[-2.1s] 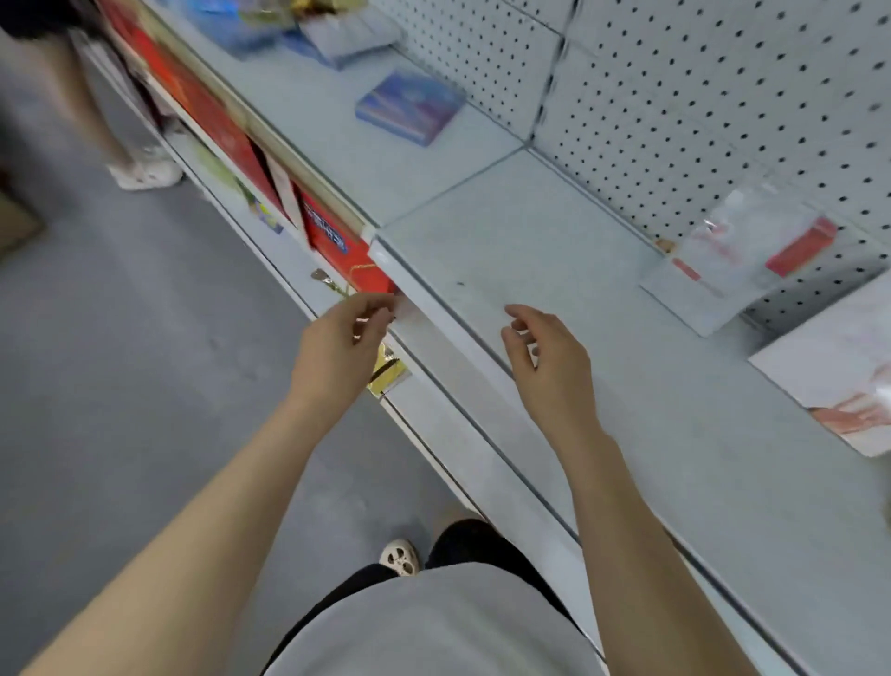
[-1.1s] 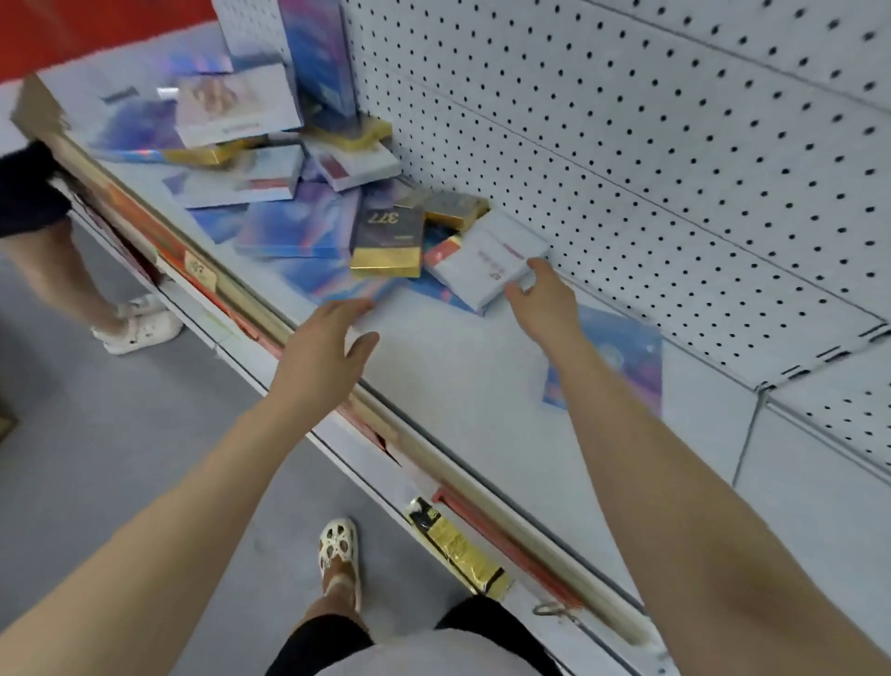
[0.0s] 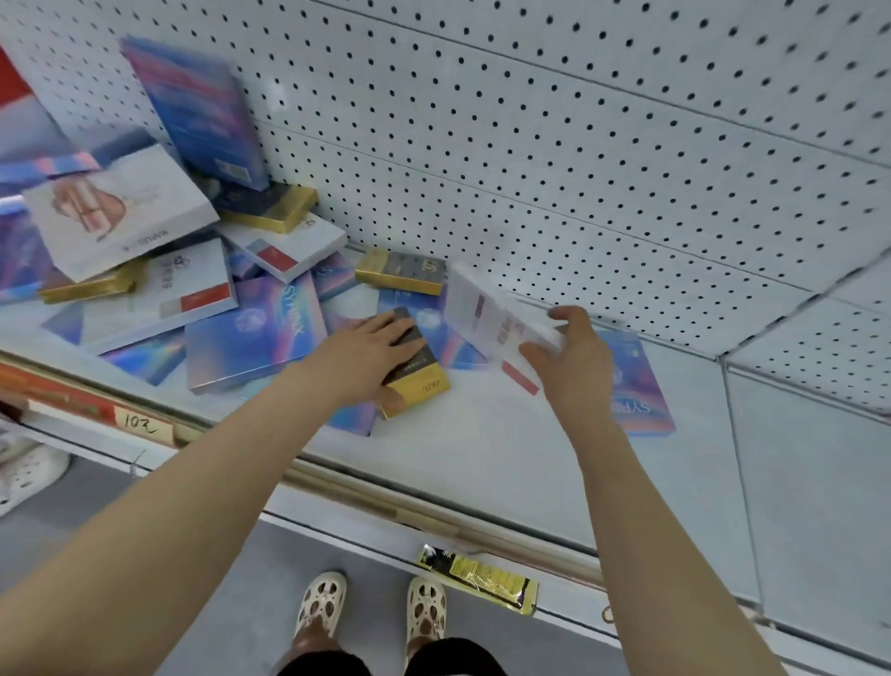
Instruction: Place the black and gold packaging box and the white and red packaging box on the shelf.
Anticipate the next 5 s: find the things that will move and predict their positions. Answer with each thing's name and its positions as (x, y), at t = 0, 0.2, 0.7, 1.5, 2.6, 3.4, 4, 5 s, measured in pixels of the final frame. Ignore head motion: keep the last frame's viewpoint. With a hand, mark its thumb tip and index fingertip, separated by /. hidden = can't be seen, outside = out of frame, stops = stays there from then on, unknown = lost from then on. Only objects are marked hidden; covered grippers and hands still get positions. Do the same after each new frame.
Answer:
white and red box: (498, 326) (489, 328) (543, 372) outside outside outside outside outside
black and gold 377 box: (406, 365) (404, 371) (406, 358) (836, 623) outside outside outside outside
left hand: (399, 397)/(422, 334) (398, 400)/(417, 326) (430, 354)/(424, 325) (825, 563)/(832, 566) outside outside outside outside
right hand: (527, 345)/(550, 318) (512, 370)/(526, 360) (601, 378)/(599, 402) outside outside outside outside outside

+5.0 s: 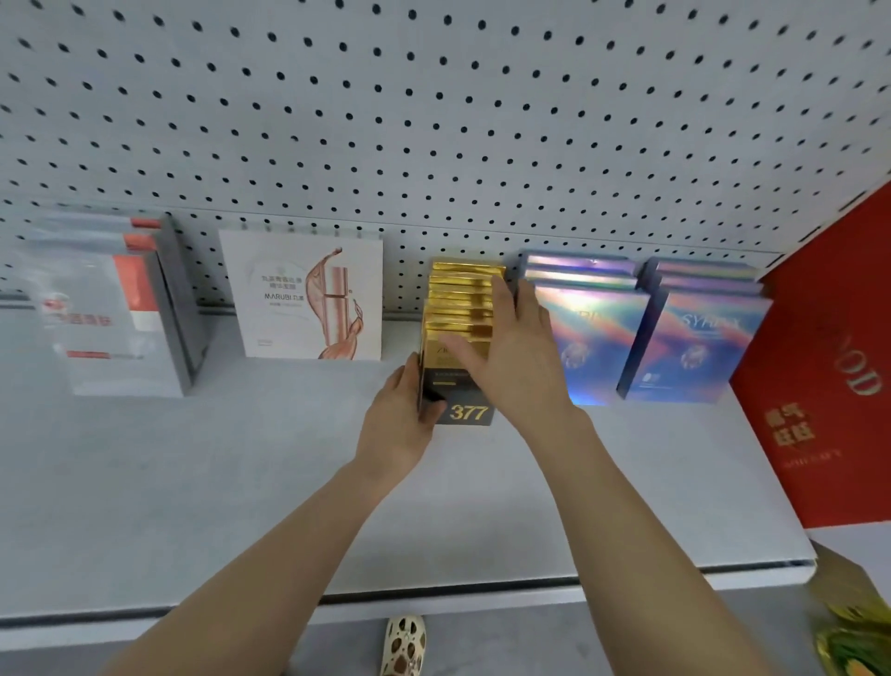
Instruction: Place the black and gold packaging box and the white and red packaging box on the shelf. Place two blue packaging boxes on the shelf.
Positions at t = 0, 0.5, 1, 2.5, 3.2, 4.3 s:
left hand: (438, 397)/(429, 353) (431, 397)/(420, 343) (392, 385)/(381, 349) outside outside outside
right hand: (444, 332)/(499, 278) (413, 311)/(468, 267) (445, 302)/(465, 283) outside outside outside

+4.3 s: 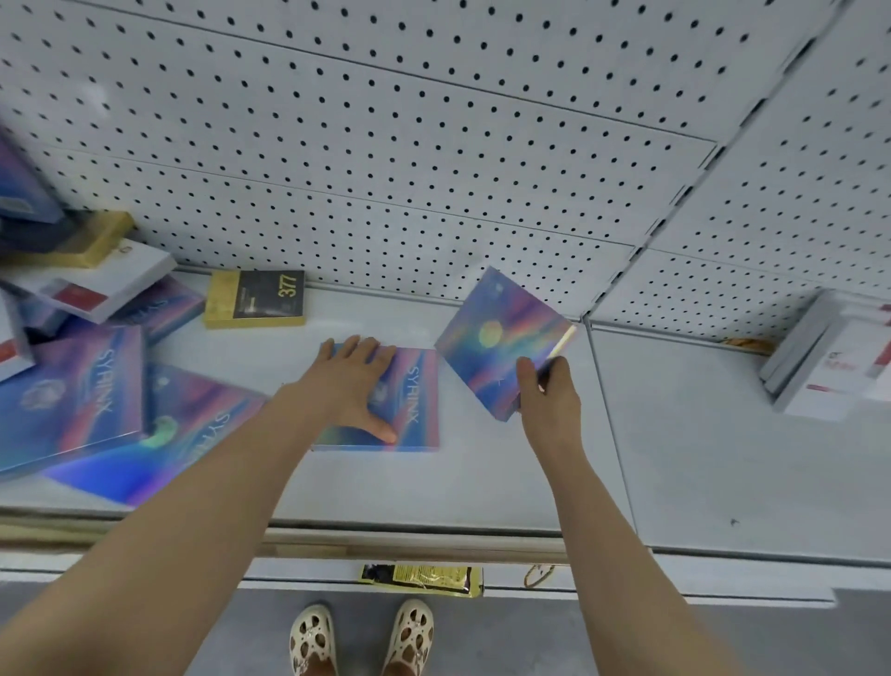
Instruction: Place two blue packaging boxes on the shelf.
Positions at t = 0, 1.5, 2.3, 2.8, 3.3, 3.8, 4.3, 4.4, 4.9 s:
blue holographic SYRINX box: (503, 342) outside outside outside outside outside outside stops
blue holographic SYRINX box: (383, 399) (795, 630) outside outside outside outside outside outside outside
left hand: (394, 439)/(389, 345) (750, 532)/(755, 545) outside outside outside outside outside outside outside
right hand: (525, 360)/(533, 377) outside outside outside outside outside outside outside outside

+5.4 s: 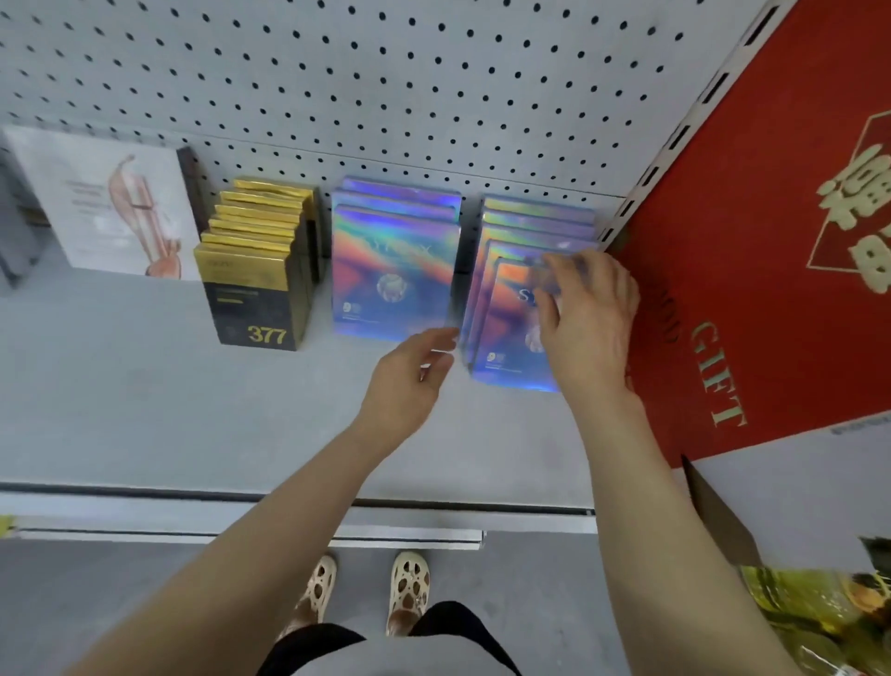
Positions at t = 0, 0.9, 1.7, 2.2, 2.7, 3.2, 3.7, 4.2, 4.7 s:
left hand: (441, 357)/(454, 333) outside outside outside outside outside outside outside outside
right hand: (544, 292)/(549, 261) outside outside outside outside outside outside outside outside

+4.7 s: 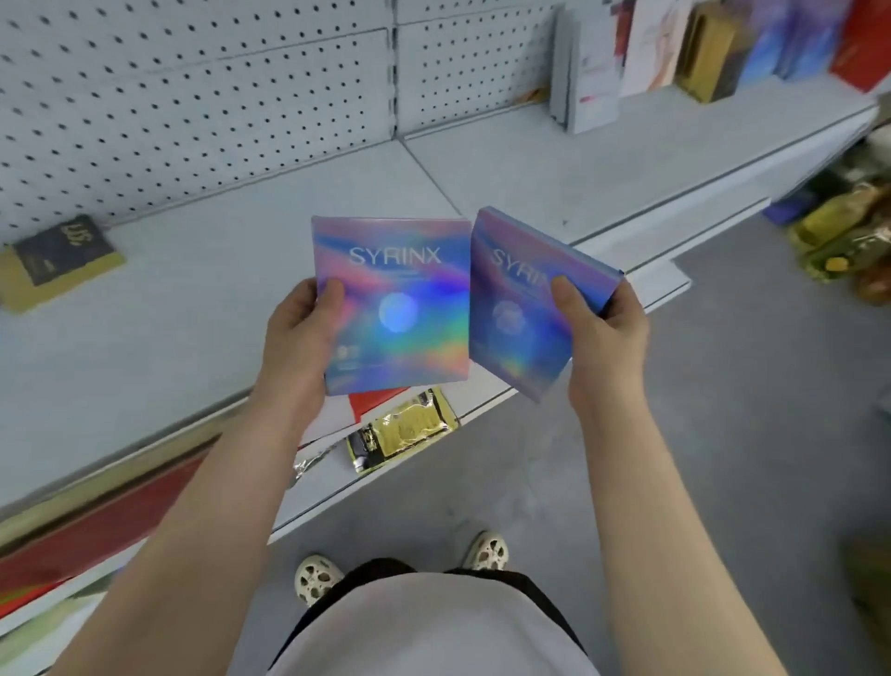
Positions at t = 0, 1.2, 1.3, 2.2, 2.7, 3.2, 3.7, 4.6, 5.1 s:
blue holographic SYRINX box: (393, 304) (848, 80) (855, 69) (834, 13) (864, 13) (861, 10) (828, 16) (857, 17) hidden
blue holographic SYRINX box: (532, 301) outside outside (803, 32) (773, 35) (772, 5) (772, 5) (772, 5) hidden
left hand: (345, 281)/(354, 289) (798, 71)/(806, 78) (807, 61)/(811, 68) (784, 18)/(777, 23) (815, 29)/(800, 40) (802, 56)/(778, 54) (780, 76)/(756, 61) (773, 148)/(762, 142) (719, 279)/(717, 261)
right hand: (559, 286)/(569, 273) outside outside (828, 6)/outside (804, 5)/outside (824, 17)/(817, 4) (787, 23)/(782, 4) (772, 112)/(755, 116) (686, 200)/(666, 208)

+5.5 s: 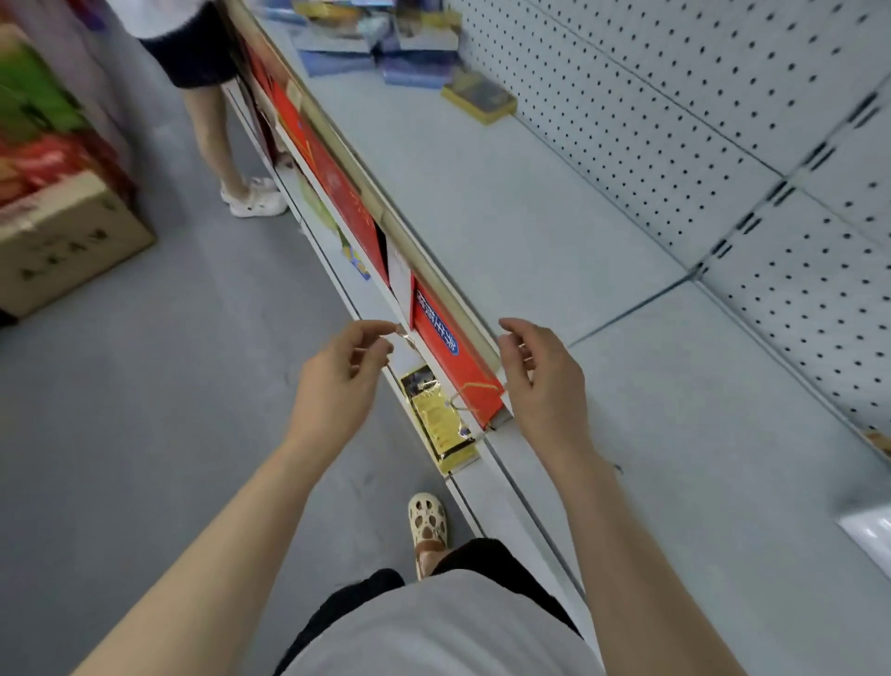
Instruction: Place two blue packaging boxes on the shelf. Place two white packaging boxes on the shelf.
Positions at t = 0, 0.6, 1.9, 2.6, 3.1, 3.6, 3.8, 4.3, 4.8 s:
white and red box: (425, 38) (425, 38) (406, 67) (393, 52) (396, 40) (381, 56) (384, 66) (371, 84) (319, 190)
white box with serum bottle picture: hidden outside outside outside (321, 2) outside outside (331, 6) (316, 69)
left hand: (380, 342)/(401, 330) (308, 97)/(320, 88) (333, 38)/(354, 16) (348, 25)/(366, 9) (347, 61)/(377, 24) outside (363, 16)/outside (371, 31)/(374, 37) (359, 104)/(364, 99)
right hand: (508, 337)/(502, 324) (433, 104)/(443, 97) (401, 76)/(427, 97) (382, 88)/(395, 87) (396, 66)/(419, 52) (404, 50)/(399, 70) (398, 68)/(405, 77) (382, 86)/(392, 98) (329, 201)/(334, 209)

